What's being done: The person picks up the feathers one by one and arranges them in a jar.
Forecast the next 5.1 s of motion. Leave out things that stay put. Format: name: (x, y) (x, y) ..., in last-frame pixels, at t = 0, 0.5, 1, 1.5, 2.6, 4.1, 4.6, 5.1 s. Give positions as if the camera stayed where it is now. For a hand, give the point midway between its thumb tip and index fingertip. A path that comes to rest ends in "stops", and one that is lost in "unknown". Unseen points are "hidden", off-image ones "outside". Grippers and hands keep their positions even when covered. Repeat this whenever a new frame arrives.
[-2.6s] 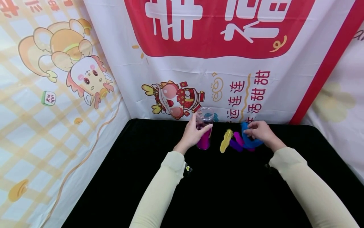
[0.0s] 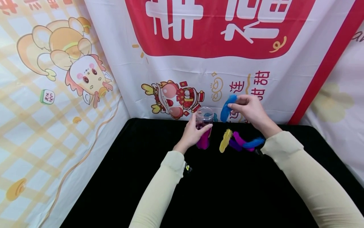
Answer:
blue feather: (227, 108) (223, 104) (218, 101) (212, 102) (207, 114) (201, 121) stops
right hand: (225, 105) (222, 99) (218, 96) (211, 97) (207, 104) (202, 110) (206, 108) (215, 111)

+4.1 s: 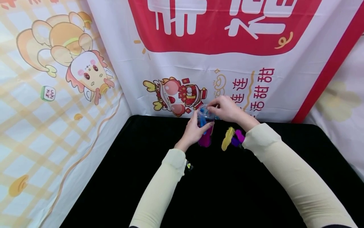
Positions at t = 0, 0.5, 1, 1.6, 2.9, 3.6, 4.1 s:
right hand: (204, 108) (209, 106) (218, 109) (230, 113) (247, 123) (255, 129) (259, 132)

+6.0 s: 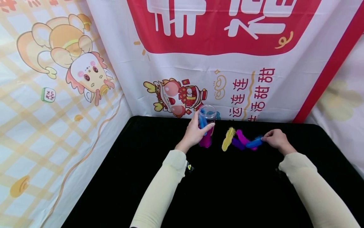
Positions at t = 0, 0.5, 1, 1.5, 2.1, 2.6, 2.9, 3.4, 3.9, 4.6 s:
blue feather: (255, 142) (256, 141) (255, 135) (252, 128) (247, 122) (240, 115) (237, 113) (234, 110) (229, 106) (221, 101)
right hand: (260, 139) (260, 132) (259, 124) (257, 117) (253, 110) (246, 103) (242, 101) (239, 98) (235, 94) (227, 88)

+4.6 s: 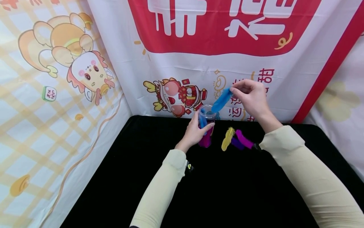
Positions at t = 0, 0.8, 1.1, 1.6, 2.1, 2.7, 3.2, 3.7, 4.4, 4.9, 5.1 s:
blue feather: (221, 101) (209, 112) (207, 114) (207, 120) (207, 123) (208, 129) stops
right hand: (228, 88) (209, 99) (205, 103) (203, 111) (203, 112) (208, 106) (214, 105) (220, 108) (231, 115) (234, 119) (235, 121)

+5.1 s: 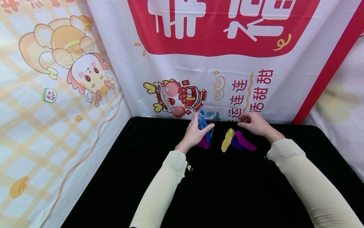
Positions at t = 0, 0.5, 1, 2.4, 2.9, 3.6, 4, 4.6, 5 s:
magenta feather: (245, 142) (245, 142) (245, 141) (247, 143) (248, 138) (247, 130) (246, 128) (246, 124) (246, 122)
right hand: (235, 122) (238, 128) (237, 131) (241, 136) (244, 131) (243, 123) (242, 121) (241, 116) (240, 113)

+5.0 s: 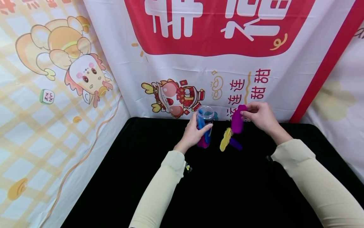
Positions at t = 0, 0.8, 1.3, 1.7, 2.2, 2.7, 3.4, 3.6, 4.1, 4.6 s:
magenta feather: (238, 119) (231, 111) (227, 107) (223, 104) (218, 99) (212, 100) (207, 114) (206, 117) (202, 126) (202, 126)
right hand: (238, 112) (233, 104) (229, 100) (226, 97) (221, 92) (215, 93) (207, 107) stops

